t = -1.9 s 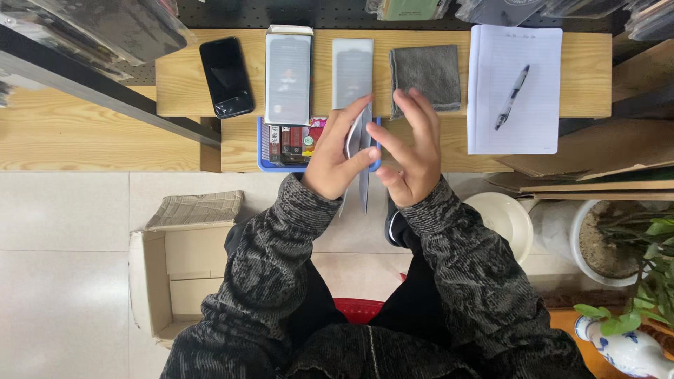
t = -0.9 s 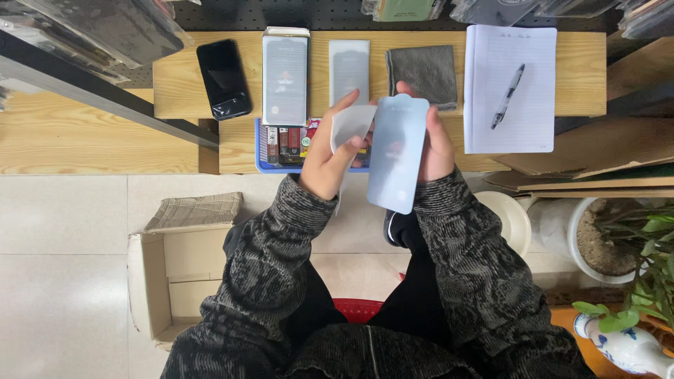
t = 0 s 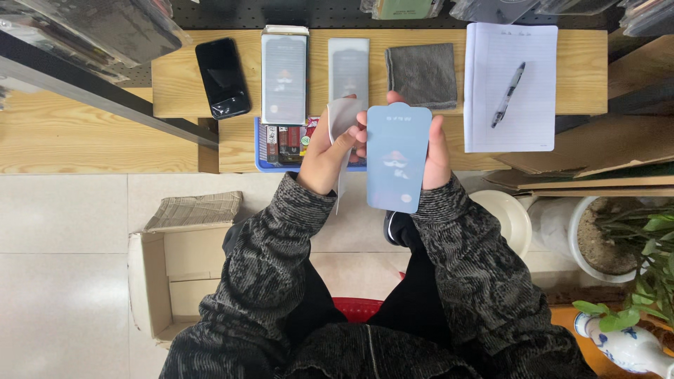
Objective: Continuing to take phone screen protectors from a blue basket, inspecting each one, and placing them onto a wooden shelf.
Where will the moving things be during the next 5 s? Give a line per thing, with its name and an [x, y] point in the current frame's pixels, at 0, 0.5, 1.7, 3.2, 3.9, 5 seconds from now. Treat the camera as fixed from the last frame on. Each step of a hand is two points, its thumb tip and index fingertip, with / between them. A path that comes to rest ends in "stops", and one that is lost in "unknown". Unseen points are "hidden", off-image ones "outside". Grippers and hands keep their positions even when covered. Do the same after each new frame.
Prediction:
tempered glass screen protector: [397, 158] [386, 158] [382, 145] [344, 149] [344, 145] [350, 155]
translucent white sleeve: [341, 145] [340, 137] [354, 147] [328, 189] [323, 195] [321, 194]
left hand: [358, 132]/[354, 102] [348, 130]/[350, 103] [377, 145]/[351, 98] [310, 142]/[356, 129] [309, 135]/[357, 123] [313, 147]/[356, 129]
right hand: [439, 118]/[387, 98] [425, 124]/[382, 99] [409, 128]/[402, 92] [381, 140]/[371, 148] [377, 135]/[371, 151] [379, 144]/[375, 170]

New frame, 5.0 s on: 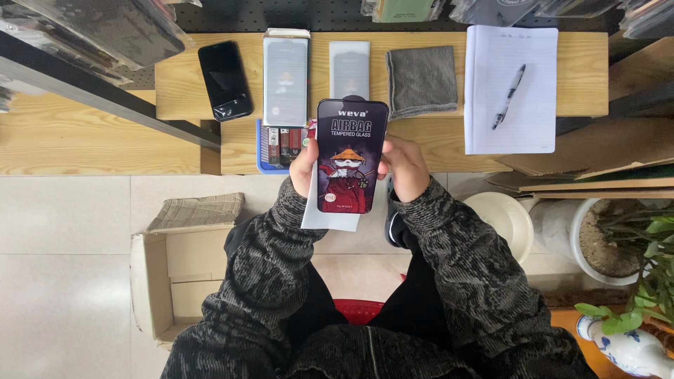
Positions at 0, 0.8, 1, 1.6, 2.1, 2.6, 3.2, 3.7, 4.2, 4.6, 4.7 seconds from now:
tempered glass screen protector: [350, 156] [384, 136] [387, 147] [447, 113] [438, 110] [417, 117] [368, 131] [357, 162] [341, 144] [349, 126] [363, 137]
translucent white sleeve: [321, 195] [366, 157] [368, 152] [362, 131] [364, 131] [365, 137] [357, 143] [357, 162] [341, 144] [349, 126] [363, 137]
left hand: [313, 148]/[356, 131] [389, 162]/[381, 118] [380, 155]/[384, 119] [365, 136]/[366, 129] [358, 138]/[365, 129] [366, 144]/[372, 136] [371, 144]/[369, 141] [357, 125]/[356, 129] [279, 97]/[300, 92] [330, 115]/[333, 128] [349, 125]/[346, 134]
right hand: [379, 145]/[375, 171] [373, 154]/[396, 94] [391, 136]/[404, 91] [519, 100]/[485, 80] [502, 99]/[485, 86] [458, 104]/[471, 86] [379, 135]/[393, 103] [364, 152]/[376, 109] [339, 181]/[337, 175] [337, 192]/[335, 193] [342, 170]/[343, 162]

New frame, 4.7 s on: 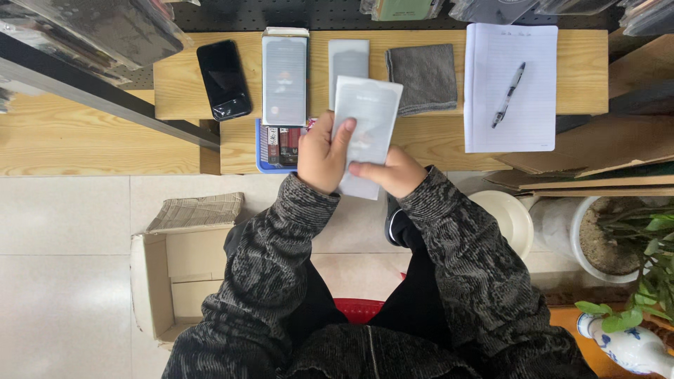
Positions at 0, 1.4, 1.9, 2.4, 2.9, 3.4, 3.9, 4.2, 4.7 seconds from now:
tempered glass screen protector: [363, 137] [357, 166] [343, 151] [357, 107] [283, 85] stops
translucent white sleeve: [363, 137] [357, 166] [343, 151] [357, 107] [283, 85] stops
tempered glass screen protector: [348, 63] [348, 63] [348, 63] [348, 63] [348, 63] [348, 63] [348, 63] [348, 63] [361, 98]
translucent white sleeve: [348, 60] [348, 60] [348, 60] [348, 60] [348, 60] [348, 60] [348, 60] [348, 60] [358, 97]
left hand: [349, 125]/[346, 133] [359, 127]/[361, 136] [308, 107]/[321, 117] [341, 127]/[327, 92] [274, 104]/[274, 89] [298, 113]/[277, 91] [331, 114]/[321, 110] [346, 118]/[346, 137] [343, 131]/[346, 138]
right hand: [342, 170]/[343, 162] [397, 115]/[388, 132] [349, 169]/[372, 183] [370, 137]/[367, 149] [353, 154]/[354, 161] [355, 156]/[354, 158] [367, 145]/[370, 149] [373, 146]/[377, 152] [375, 145]/[380, 144]

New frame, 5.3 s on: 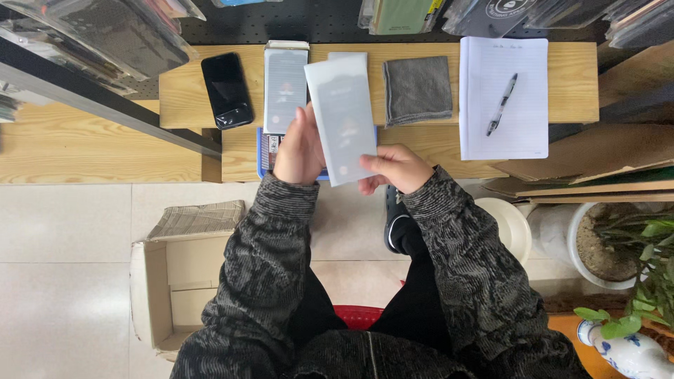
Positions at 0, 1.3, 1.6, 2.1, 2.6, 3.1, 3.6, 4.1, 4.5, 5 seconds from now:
tempered glass screen protector: [342, 121] [336, 132] [336, 127] [329, 115] [407, 158] [445, 123] [404, 147] [380, 170] [366, 160] [361, 158]
translucent white sleeve: [342, 121] [336, 142] [336, 140] [327, 139] [384, 183] [403, 208] [383, 203] [371, 198] [358, 188] [355, 185]
left hand: [304, 111]/[334, 92] [301, 117]/[370, 130] [301, 118]/[368, 130] [293, 116]/[362, 126] [356, 142]/[415, 183] [392, 184]/[436, 211] [364, 152]/[422, 178] [354, 147]/[408, 161] [335, 136]/[394, 149] [336, 135]/[390, 144]
right hand: [359, 162]/[358, 175] [343, 196]/[345, 186] [345, 185]/[346, 178] [349, 194]/[351, 192] [430, 133]/[389, 96] [490, 94]/[455, 72] [444, 109]/[417, 89] [407, 137]/[382, 117] [422, 109]/[428, 141] [393, 156]/[400, 99]

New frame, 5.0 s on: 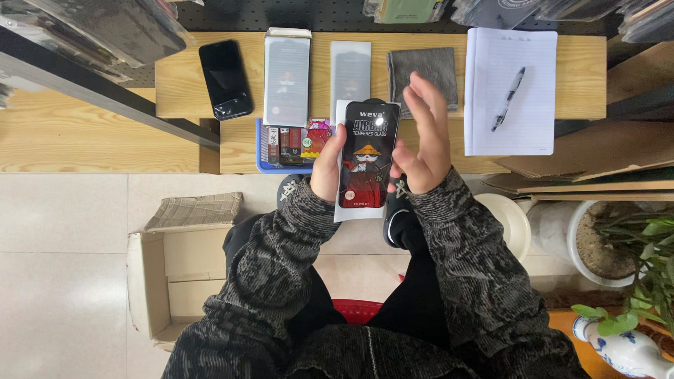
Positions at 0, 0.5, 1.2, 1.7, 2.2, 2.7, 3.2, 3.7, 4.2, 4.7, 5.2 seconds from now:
tempered glass screen protector: [368, 154] [359, 149] [334, 134] [361, 154] [325, 130] [362, 159] [345, 142] [360, 155] [364, 157] [356, 150] [362, 148]
translucent white sleeve: [358, 181] [349, 176] [324, 157] [349, 178] [312, 146] [347, 180] [335, 164] [347, 177] [350, 179] [349, 176] [348, 170]
left hand: [338, 129]/[394, 139] [325, 119]/[363, 112] [299, 106]/[356, 104] [341, 127]/[372, 120] [292, 105]/[350, 109] [344, 123]/[371, 122] [323, 107]/[363, 107] [346, 123]/[365, 120] [350, 131]/[387, 127] [329, 123]/[379, 133] [340, 117]/[372, 118]
right hand: [397, 151]/[406, 92] [364, 184]/[354, 128] [346, 216]/[326, 166] [361, 192]/[351, 135] [321, 240]/[300, 196] [365, 189]/[350, 140] [341, 223]/[319, 171] [360, 184]/[344, 140] [390, 165]/[383, 111] [397, 159]/[392, 101] [405, 152]/[390, 95]

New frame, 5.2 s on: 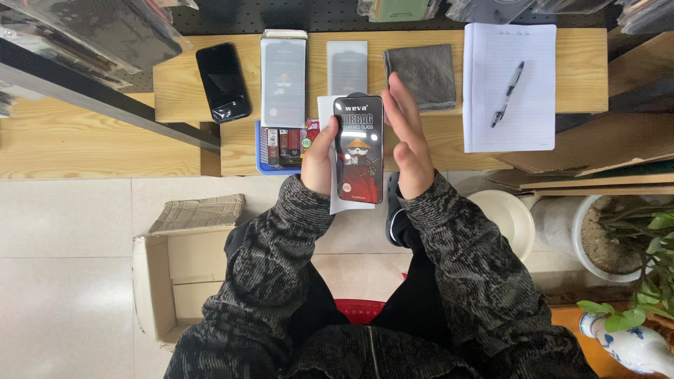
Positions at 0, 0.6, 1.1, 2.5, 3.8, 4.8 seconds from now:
tempered glass screen protector: [359, 148] [303, 115] [298, 112] [293, 114] [362, 155] [380, 154]
translucent white sleeve: [345, 171] [297, 136] [295, 135] [294, 136] [343, 149] [352, 144]
left hand: [336, 118]/[368, 118] [272, 99]/[312, 88] [260, 100]/[305, 78] [248, 104]/[267, 72] [366, 154]/[360, 103] [374, 147]/[362, 97]
right hand: [400, 152]/[385, 95] [364, 191]/[337, 150] [363, 196]/[337, 158] [354, 201]/[340, 155] [371, 178]/[356, 138] [400, 126]/[391, 97]

